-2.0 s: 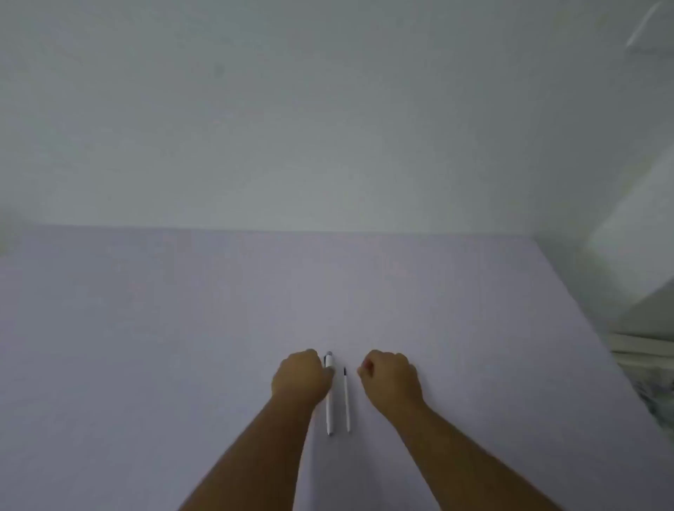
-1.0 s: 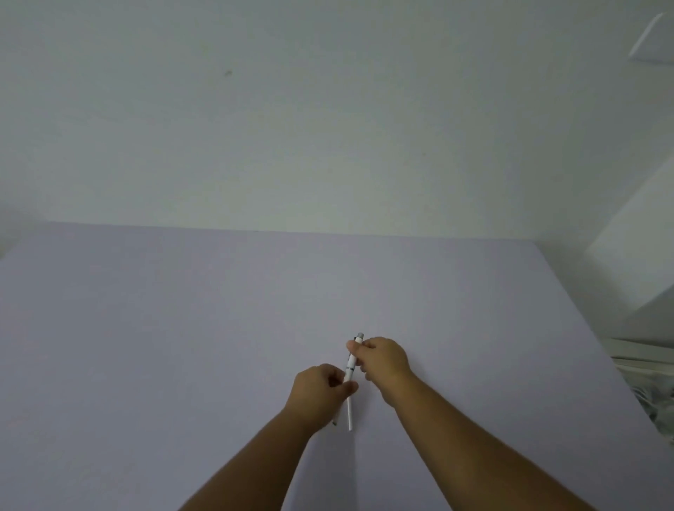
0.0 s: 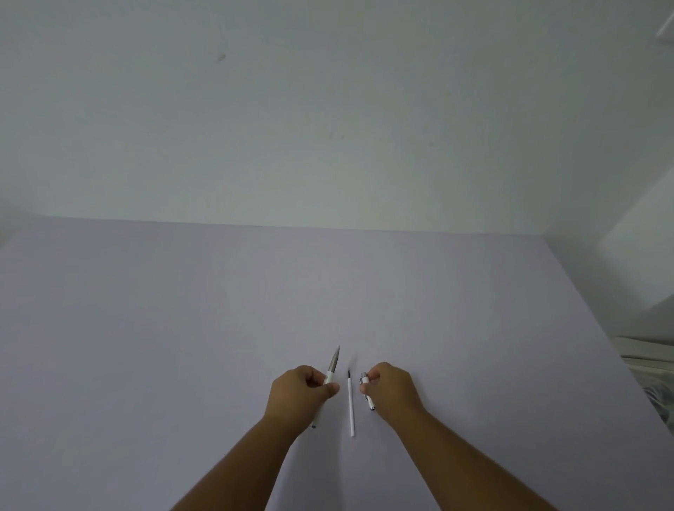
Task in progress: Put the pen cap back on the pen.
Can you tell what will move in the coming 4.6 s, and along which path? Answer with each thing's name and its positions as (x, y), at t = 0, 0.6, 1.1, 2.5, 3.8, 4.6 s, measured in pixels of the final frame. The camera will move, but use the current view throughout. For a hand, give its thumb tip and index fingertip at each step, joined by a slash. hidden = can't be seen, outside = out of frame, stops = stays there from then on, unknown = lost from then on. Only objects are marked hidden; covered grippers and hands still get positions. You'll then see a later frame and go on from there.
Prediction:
white pen barrel: (322, 398) (340, 386) (339, 385) (343, 380) (340, 392) (327, 409)
silver pen tip section: (334, 359) (353, 360) (355, 358) (358, 356) (360, 340) (383, 386)
left hand: (336, 383)/(327, 386) (352, 378)/(343, 384) (347, 377)/(345, 391) (351, 373)/(347, 376) (351, 373)/(352, 360) (340, 392)/(342, 380)
right hand: (364, 380)/(368, 386) (342, 352)/(352, 366) (344, 351)/(348, 365) (349, 354)/(352, 357) (363, 345)/(352, 329) (394, 389)/(384, 383)

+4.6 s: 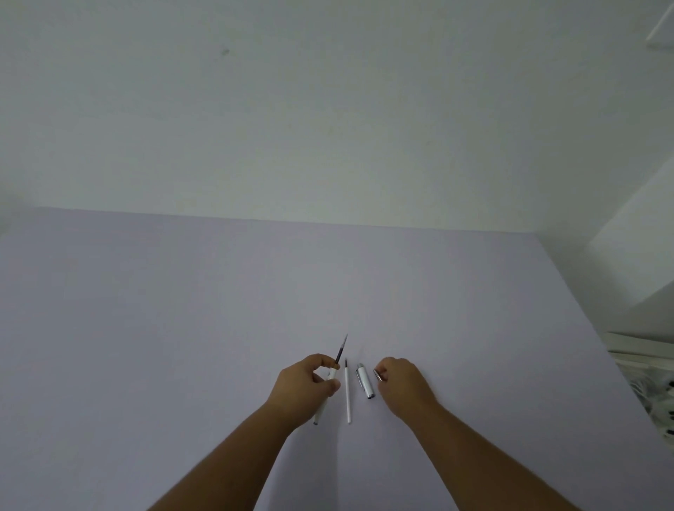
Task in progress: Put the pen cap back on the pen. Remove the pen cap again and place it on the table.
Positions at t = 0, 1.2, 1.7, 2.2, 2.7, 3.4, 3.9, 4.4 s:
white pen barrel: (325, 395) (328, 391) (324, 389) (310, 393) (323, 387) (341, 377) (330, 385) (337, 382)
silver pen tip section: (379, 375) (381, 381) (381, 381) (381, 381) (381, 381) (381, 381) (377, 375) (379, 320)
white pen refill: (348, 392) (348, 392) (348, 392) (337, 384) (351, 346) (353, 356) (341, 355) (351, 353)
clear refill with blue ink: (340, 353) (397, 385) stops
left hand: (338, 379)/(340, 368) (340, 380)/(335, 368) (336, 379)/(330, 370) (323, 384)/(315, 377) (333, 385)/(327, 378) (352, 371)/(345, 367) (342, 371)/(341, 354) (350, 368)/(350, 352)
right hand: (390, 378)/(380, 373) (389, 368)/(393, 373) (384, 364)/(391, 367) (354, 392)/(349, 388) (352, 345)/(349, 351) (348, 337)/(350, 344) (384, 369)/(389, 371) (382, 318)/(378, 316)

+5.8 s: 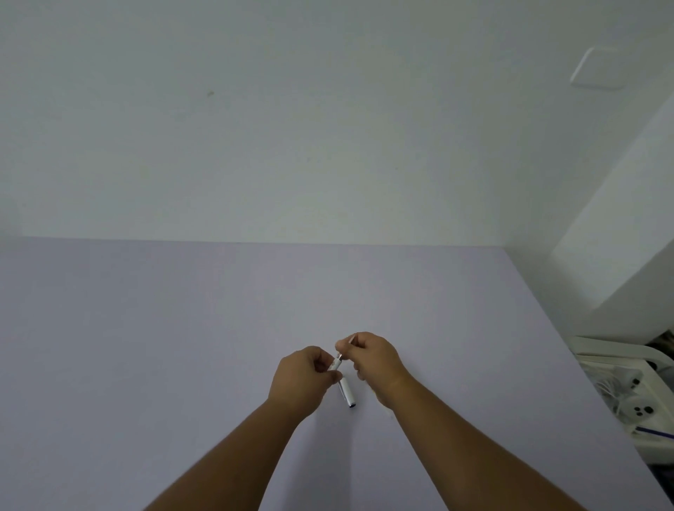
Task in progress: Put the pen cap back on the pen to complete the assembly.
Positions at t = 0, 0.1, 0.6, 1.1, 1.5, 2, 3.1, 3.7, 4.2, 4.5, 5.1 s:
white pen barrel: (331, 373) (333, 373) (332, 368) (334, 368) (336, 369) (336, 368) (337, 375) (313, 396) (324, 396) (331, 387) (336, 385)
white pen cap with clip: (347, 392) (347, 392) (347, 392) (347, 392) (347, 392) (347, 392) (347, 392) (343, 384) (351, 325) (343, 339) (346, 338)
silver pen tip section: (345, 348) (349, 350) (345, 343) (349, 344) (351, 346) (350, 345) (351, 341) (318, 356) (334, 356) hidden hidden
left hand: (340, 370)/(334, 366) (342, 372)/(336, 368) (341, 366)/(335, 362) (343, 368)/(337, 364) (344, 368)/(338, 363) (344, 366)/(338, 362) (352, 366)/(341, 358) (320, 383)/(316, 387) (333, 384)/(332, 385) (340, 375)/(338, 376) (343, 371)/(342, 372)
right hand: (336, 338)/(339, 352) (333, 338)/(352, 357) (335, 340)/(336, 345) (340, 336)/(340, 342) (340, 339)/(344, 351) (342, 335)/(342, 347) (343, 337)/(343, 342) (346, 381)/(349, 380) (347, 324)/(343, 328) (338, 339)/(338, 339) (341, 340)/(340, 341)

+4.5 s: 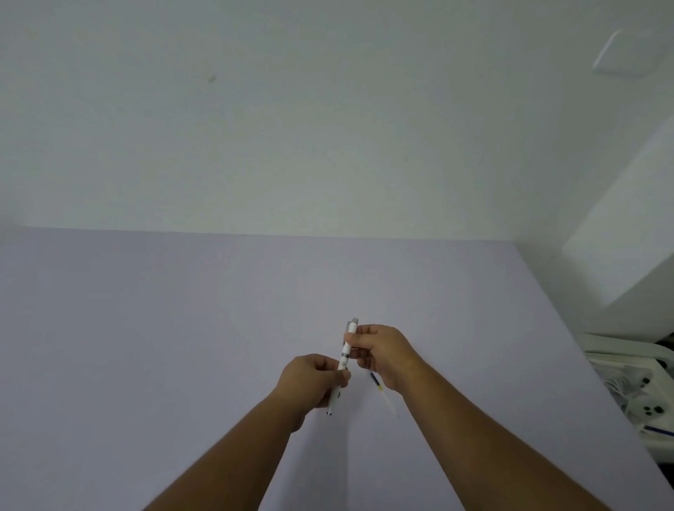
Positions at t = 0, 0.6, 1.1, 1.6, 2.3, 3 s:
white pen barrel: (337, 386) (342, 384) (334, 398) (338, 402) stops
white pen cap with clip: (350, 337) (352, 336) (336, 356) (340, 362) stops
clear refill with blue ink: (380, 387) (380, 387) (381, 387) (370, 387) stops
left hand: (347, 374)/(344, 375) (350, 369)/(349, 371) (340, 382)/(338, 383) (344, 386)/(335, 382) (349, 387)/(336, 388) (346, 388)/(333, 389)
right hand: (344, 337)/(344, 337) (347, 337)/(346, 339) (388, 378)/(384, 379) (375, 386)/(373, 385) (370, 388)/(368, 390) (368, 389)/(367, 393)

